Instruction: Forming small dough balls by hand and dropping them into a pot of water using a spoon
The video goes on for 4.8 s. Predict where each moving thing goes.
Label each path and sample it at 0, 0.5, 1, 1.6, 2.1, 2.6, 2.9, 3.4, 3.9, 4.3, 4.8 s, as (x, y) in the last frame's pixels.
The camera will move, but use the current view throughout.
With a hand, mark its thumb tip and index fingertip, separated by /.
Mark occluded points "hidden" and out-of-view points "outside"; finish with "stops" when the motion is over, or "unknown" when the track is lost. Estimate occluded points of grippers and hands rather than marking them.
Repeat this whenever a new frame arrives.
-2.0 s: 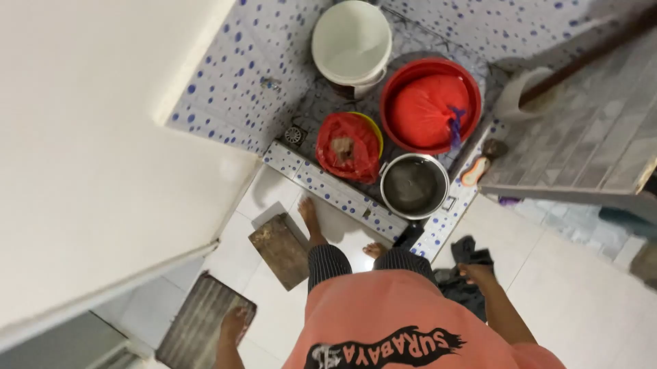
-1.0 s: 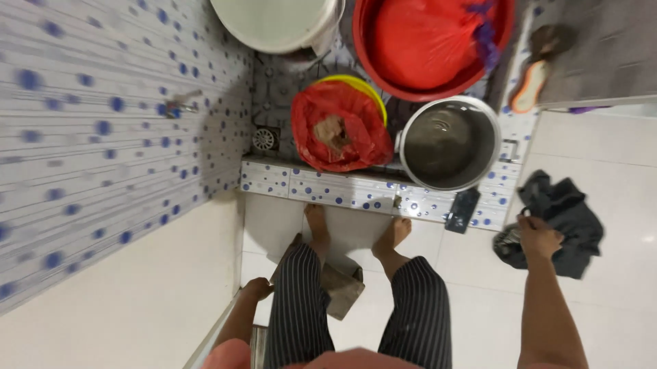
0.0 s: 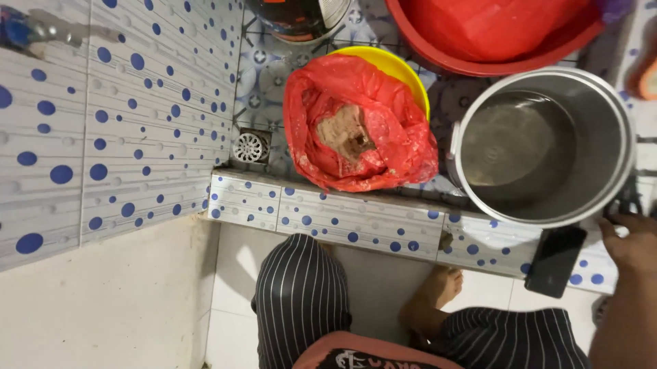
black scissors: (622, 200) (602, 219) stops
open red plastic bag: (358, 124) (358, 124) (361, 127) (358, 136) (365, 135) (357, 136) stops
gold spoon: hidden hidden hidden hidden hidden (358, 146) (391, 151) (385, 146) (540, 154) (511, 156) (492, 159)
beige dough mass: (342, 131) (342, 131) (342, 131) (342, 131) (342, 131) (347, 130) (356, 136) (364, 144) (365, 140) (350, 130) (343, 136)
left hand: (268, 251)/(265, 250) (276, 217)/(276, 216) (359, 200)/(356, 170) (347, 220)/(349, 217) (321, 206)/(329, 195) (338, 152)/(349, 142) (341, 162)/(349, 150) (364, 142)/(370, 137) (364, 125)/(367, 122) (364, 156)/(375, 141) (364, 152)/(369, 154)
right hand: (601, 216)/(611, 211) outside (365, 160)/(363, 141) (369, 157)/(366, 146) (391, 160)/(392, 155) (371, 157)/(369, 141) (409, 169)/(409, 169) (416, 162)/(406, 155) (561, 169)/(559, 173) (531, 173)/(532, 171) (517, 174)/(516, 175)

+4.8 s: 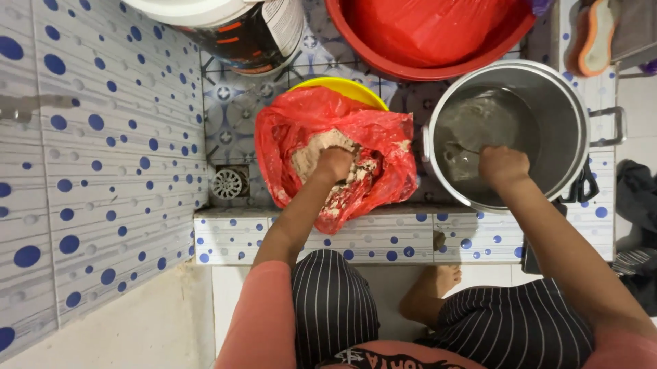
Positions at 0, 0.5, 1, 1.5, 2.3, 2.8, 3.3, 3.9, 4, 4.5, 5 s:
gold spoon: (467, 151) (472, 143) (469, 144) (494, 145) (481, 160) (468, 151) (469, 159) (509, 137) (511, 136) (523, 131) (546, 229)
beige dough mass: (319, 153) (331, 157) (325, 153) (325, 166) (307, 204) (327, 171) (320, 177) (310, 219) (310, 207) (315, 201) (334, 200)
left hand: (343, 166)/(349, 166) (317, 175)/(314, 145) (329, 171)/(336, 164) (316, 151)/(311, 139) (272, 133)/(307, 142) (316, 129)/(312, 117) (313, 145)/(312, 133) (248, 164)/(295, 175) (259, 156)/(299, 140) (323, 166)/(310, 157) (330, 153)/(319, 162)
right hand: (494, 161)/(493, 162) (506, 162)/(491, 156) (496, 159)/(487, 157) (520, 157)/(517, 158) (505, 176)/(504, 177) (488, 167)/(486, 169) (488, 183)/(485, 184) (533, 157)/(536, 154) (525, 171)/(522, 170) (546, 161)/(543, 152) (548, 245)/(539, 243)

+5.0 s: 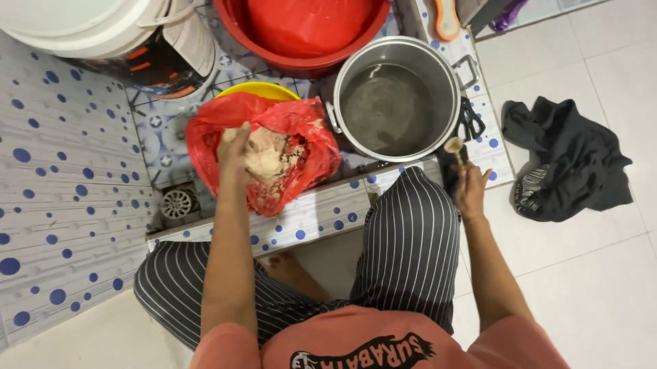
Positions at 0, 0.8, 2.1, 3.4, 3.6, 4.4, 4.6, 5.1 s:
gold spoon: (457, 155) (469, 97) (268, 94) (259, 101) (255, 108) (288, 97) (357, 73) (392, 108)
small dough ball: hidden hidden hidden (256, 120) (253, 123) (269, 90) (338, 65) (378, 108)
left hand: (252, 121)/(245, 133) (208, 121)/(245, 133) (256, 114)/(259, 117) (280, 121)/(265, 112) (281, 117)/(270, 112) (270, 136)/(267, 130) (270, 149)/(262, 135) (268, 154)/(271, 141)
right hand: (462, 167)/(456, 168) (478, 123)/(470, 125) (316, 110)/(310, 108) (294, 112)/(291, 109) (292, 121)/(285, 117) (318, 106)/(311, 106) (375, 80)/(374, 78) (409, 114)/(404, 112)

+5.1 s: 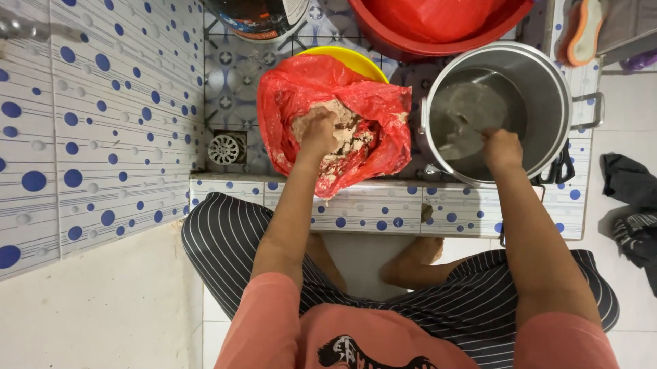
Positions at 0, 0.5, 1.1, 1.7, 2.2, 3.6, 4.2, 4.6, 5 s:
gold spoon: (473, 128) (474, 134) (502, 110) (488, 82) (489, 74) (491, 70) (483, 75) stops
beige dough mass: (323, 124) (322, 123) (323, 139) (314, 139) (325, 148) (322, 146) (323, 138) (326, 130) (322, 140)
small dough ball: (458, 123) (444, 151) stops
left hand: (329, 137)/(336, 123) (337, 141)/(341, 136) (310, 108)/(320, 108) (324, 112)/(305, 119) (343, 120)/(335, 126) (343, 116)/(335, 130) (357, 121)/(345, 120) (362, 123)/(351, 106) (336, 106)/(333, 135)
right hand: (490, 141)/(485, 136) (495, 142)/(488, 137) (524, 126)/(518, 122) (507, 113)/(501, 108) (507, 105)/(499, 100) (508, 100)/(502, 97) (501, 106)/(494, 99) stops

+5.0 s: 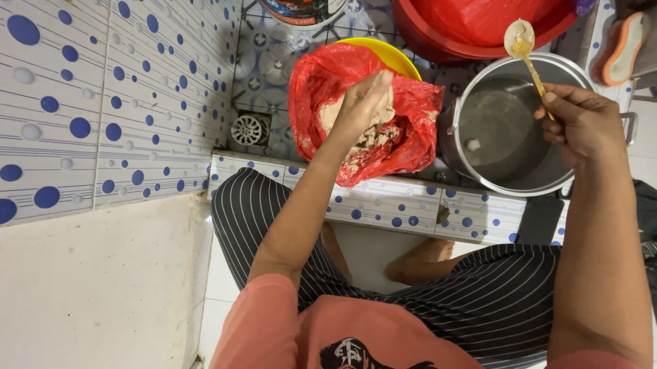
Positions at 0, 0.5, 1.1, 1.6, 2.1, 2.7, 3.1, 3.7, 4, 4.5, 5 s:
gold spoon: (530, 64) (506, 60) (411, 89) (402, 111) (443, 118) (489, 137) (493, 128) (502, 115) (503, 112) (524, 111) (545, 110)
beige dough mass: (368, 110) (359, 117) (355, 116) (351, 122) (350, 116) (358, 116) (349, 116) (349, 116) (351, 117) (354, 115) (358, 130)
small dough ball: hidden (371, 91) (382, 97) (377, 100) (425, 101) (469, 146) stops
left hand: (390, 75)/(378, 107) (399, 98)/(384, 101) (409, 113)/(399, 95) (401, 115)/(398, 104) (372, 118)/(378, 113) (356, 118)/(357, 119) (349, 128)/(366, 115) (361, 136)/(361, 137) (364, 147)/(356, 130) (354, 91)/(356, 86) (349, 83)/(346, 105)
right hand: (544, 96)/(539, 91) (525, 97)/(518, 91) (458, 124)/(443, 111) (435, 142)/(425, 129) (471, 142)/(464, 135) (505, 156)/(496, 151) (509, 143)/(503, 137) (518, 135)/(515, 131) (519, 130)/(517, 127) (537, 135)/(534, 131) (557, 130)/(557, 130)

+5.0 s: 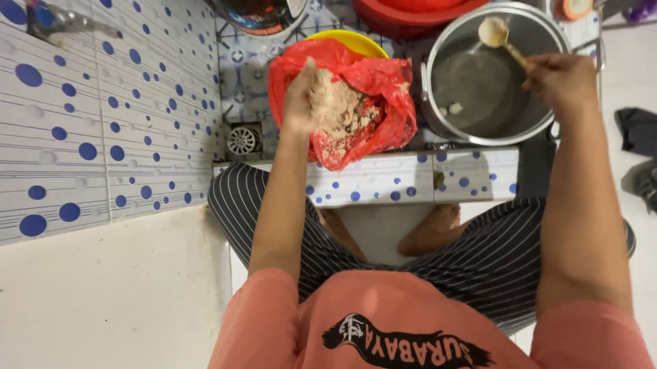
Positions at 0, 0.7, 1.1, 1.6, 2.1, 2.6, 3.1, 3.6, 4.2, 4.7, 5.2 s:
gold spoon: (509, 47) (504, 20) (500, 21) (500, 20) (498, 23) (495, 23) (495, 19) (478, 10) (414, 22) (354, 60) (361, 84)
beige dough mass: (330, 103) (336, 87) (336, 94) (335, 94) (334, 101) (332, 91) (332, 101) (336, 91) (327, 96) (328, 106) (327, 108)
small dough ball: hidden hidden hidden hidden (332, 77) (334, 72) (332, 76) (339, 73) (339, 75) (339, 77) (345, 82)
left hand: (311, 60)/(314, 82) (315, 54)/(339, 61) (361, 77)/(350, 66) (326, 53)/(337, 58) (358, 80)/(347, 81) (360, 75)/(352, 66) (360, 76)/(340, 85) (367, 81)/(356, 69) (359, 67)/(355, 77) (367, 85)/(358, 78) (360, 88)/(355, 83)
right hand: (525, 63)/(526, 63) (523, 43)/(517, 41) (516, 43)/(512, 40) (519, 43)/(513, 39) (514, 44)/(510, 42) (513, 44)/(506, 42) (513, 42)/(507, 40) (501, 35)/(493, 32) (444, 50)/(436, 39) (400, 87)/(382, 74) (386, 99)/(375, 94)

